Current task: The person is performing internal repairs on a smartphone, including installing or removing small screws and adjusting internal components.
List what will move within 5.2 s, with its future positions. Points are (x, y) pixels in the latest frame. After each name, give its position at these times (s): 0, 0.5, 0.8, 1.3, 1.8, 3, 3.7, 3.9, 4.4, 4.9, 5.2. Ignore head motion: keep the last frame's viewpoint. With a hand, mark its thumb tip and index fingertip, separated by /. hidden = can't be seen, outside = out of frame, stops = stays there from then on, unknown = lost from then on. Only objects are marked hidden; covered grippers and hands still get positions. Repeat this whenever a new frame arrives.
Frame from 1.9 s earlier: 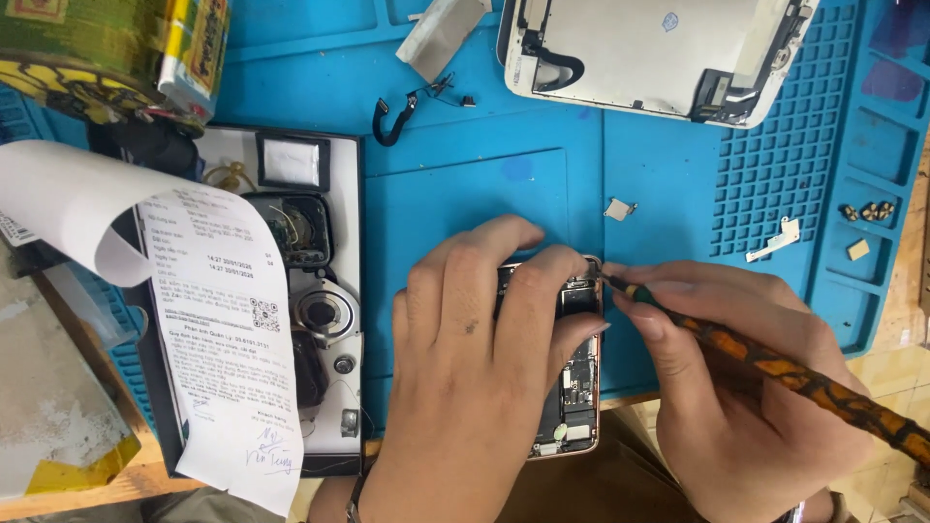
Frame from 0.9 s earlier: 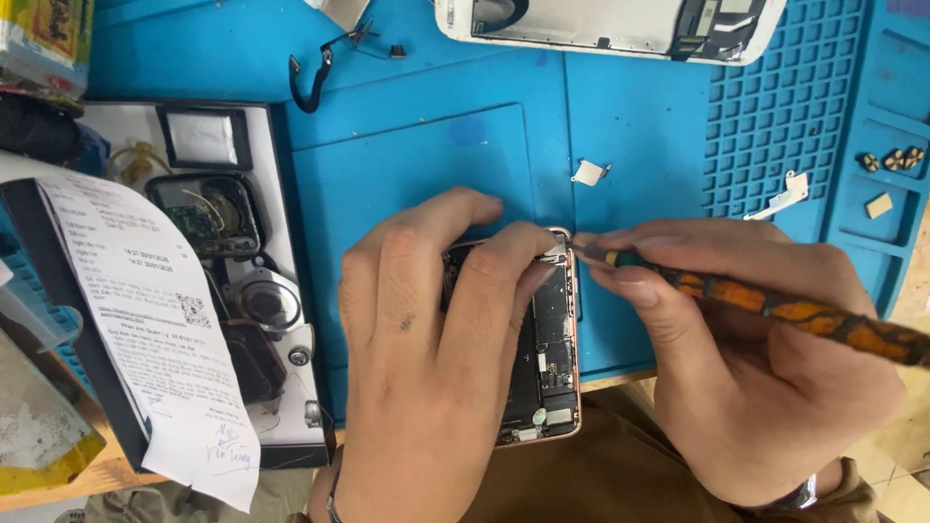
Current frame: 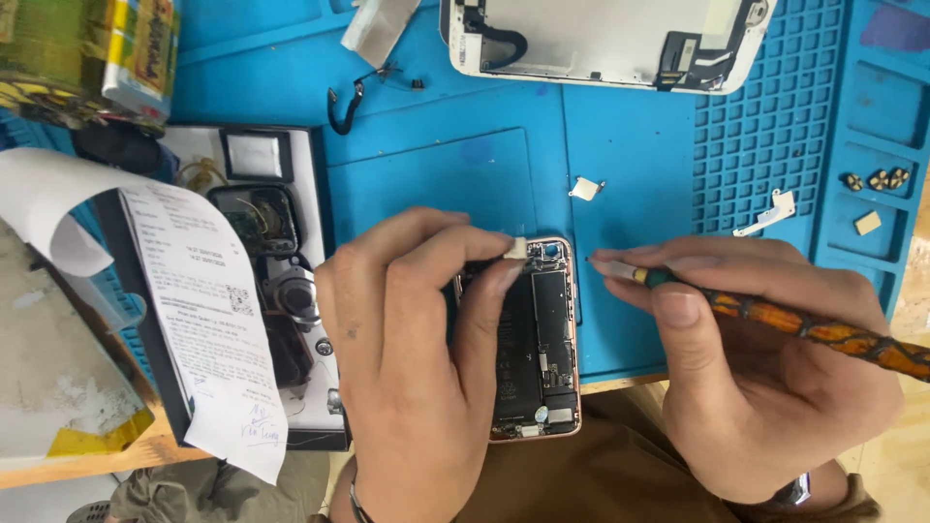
opened smartphone body: (523, 338) (523, 338) (533, 356) (513, 395) outside (585, 514) outside outside outside outside outside
orange-black tool with knobbed end: (785, 320) (687, 332) (659, 303) (695, 303) stops
small camera module with flex cable: (514, 248) (440, 214) (458, 233) stops
left hand: (498, 260)/(494, 236) (445, 243)/(433, 225) (653, 417)/(515, 351) (592, 461)/(376, 421) outside outside/(483, 475) outside/(508, 501) outside/(517, 504) outside/(487, 474) outside/(565, 501) outside/(567, 507)
right hand: (666, 275)/(692, 261) (673, 410)/(697, 423) (673, 372)/(741, 396) (744, 455)/(746, 375) outside outside/(767, 386) outside/(710, 442) outside/(734, 496) outside outside/(818, 518) outside/(821, 518)

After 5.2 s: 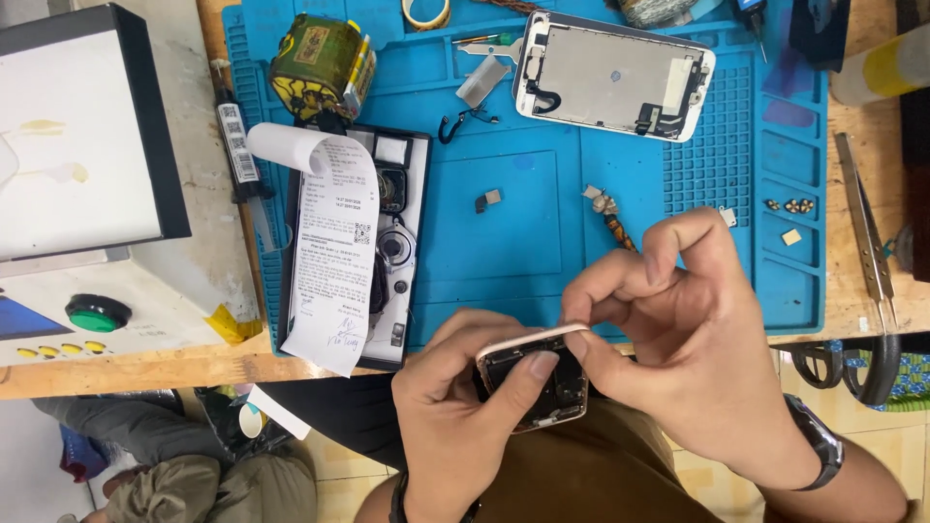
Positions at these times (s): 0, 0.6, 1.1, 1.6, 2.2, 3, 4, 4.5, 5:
opened smartphone body: (533, 378) (536, 379) (530, 408) (528, 425) (526, 425) (526, 416) (519, 403) (554, 336) (565, 293)
orange-black tool with knobbed end: (620, 235) (620, 235) (620, 235) (620, 235) (620, 235) (620, 235) (620, 235) (620, 235) (641, 257)
left hand: (545, 352)/(537, 339) (544, 346)/(538, 341) (530, 359)/(527, 358) (535, 375)/(532, 360) (534, 375)/(530, 357) (540, 381)/(525, 355) (532, 368)/(517, 346) (588, 295)/(509, 173) (609, 308)/(552, 207)
right hand: (575, 333)/(651, 286) (579, 328)/(642, 270) (608, 355)/(630, 269) (602, 364)/(618, 287) (594, 369)/(610, 292) (596, 361)/(604, 286) (585, 346)/(596, 283) outside (672, 318)/(691, 273)

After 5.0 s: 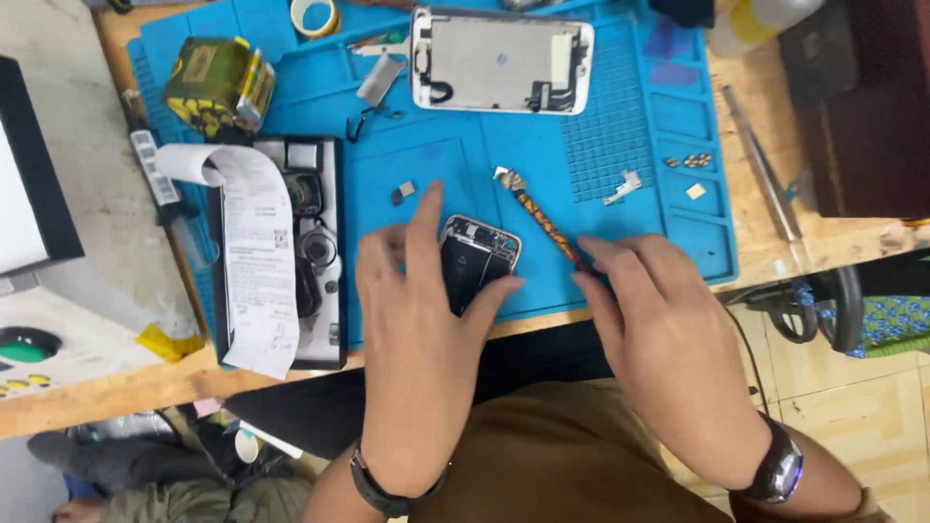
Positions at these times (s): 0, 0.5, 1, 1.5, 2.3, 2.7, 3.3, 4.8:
opened smartphone body: (471, 270) (454, 266) (448, 266) (443, 266) (451, 263) (464, 284) (461, 292) (461, 298)
orange-black tool with knobbed end: (549, 230) (711, 329) (638, 325) (595, 319) (692, 305) (565, 245) (590, 222) (590, 222)
left hand: (517, 280)/(444, 189) (473, 300)/(449, 220) (470, 297)/(456, 237) (465, 287)/(456, 247) (477, 283)/(459, 243) (501, 293)/(460, 250) (509, 306)/(454, 264) (502, 320)/(438, 257)
right hand: (579, 283)/(590, 237) (651, 307)/(681, 299) (551, 297)/(553, 286) (516, 288)/(513, 276) (592, 298)/(597, 306) (582, 276)/(629, 270) outside outside

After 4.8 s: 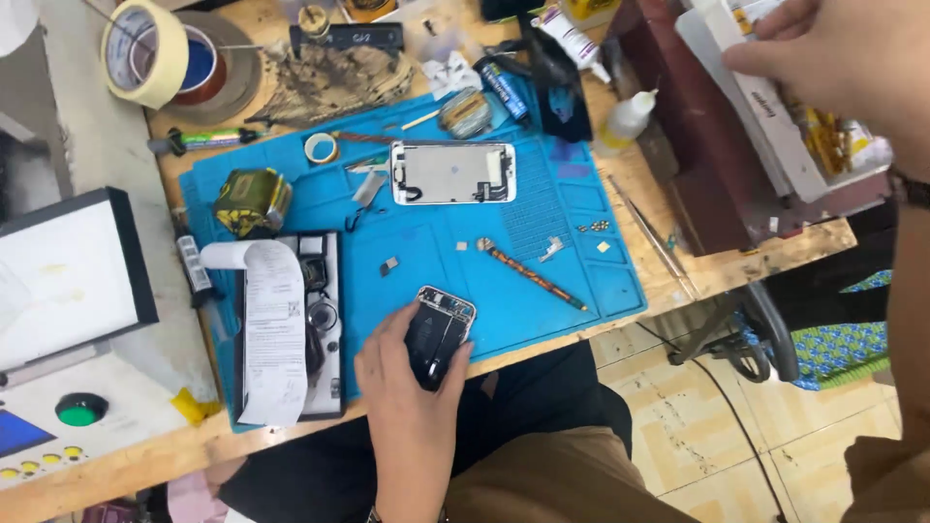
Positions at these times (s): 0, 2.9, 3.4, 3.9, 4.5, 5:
opened smartphone body: (436, 337) (418, 322) (404, 312) (401, 306) (399, 307) (408, 315)
yellow screwdriver with grey cap: hidden hidden (538, 294) (514, 299) (512, 301) (506, 288)
left hand: (469, 352)/(416, 307) (454, 337)/(393, 299) (428, 321)/(383, 297) (425, 316)/(387, 296) (421, 315)/(389, 297) (436, 322)/(400, 303)

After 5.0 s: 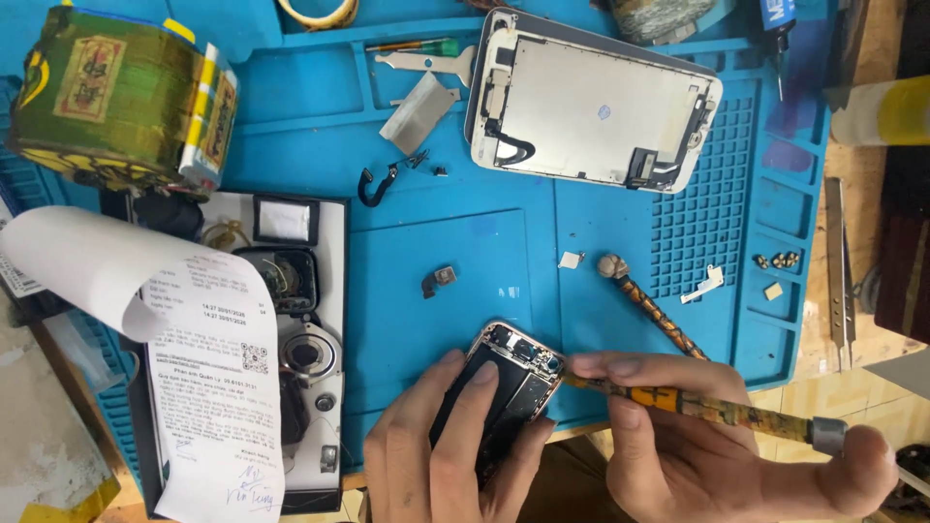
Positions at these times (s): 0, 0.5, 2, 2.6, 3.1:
opened smartphone body: (497, 395) (506, 386) (473, 375) (470, 377) (487, 383)
yellow screwdriver with grey cap: (705, 408) (720, 397) (656, 433) (662, 445) (690, 433)
left hand: (547, 415)/(486, 372) (562, 410)/(511, 370) (491, 405)/(481, 378) (482, 412)/(476, 383) (515, 427)/(494, 388)
right hand: (637, 390)/(638, 376) (633, 387)/(642, 359) (600, 411)/(620, 369) (658, 493)/(660, 377) (660, 429)/(785, 502)

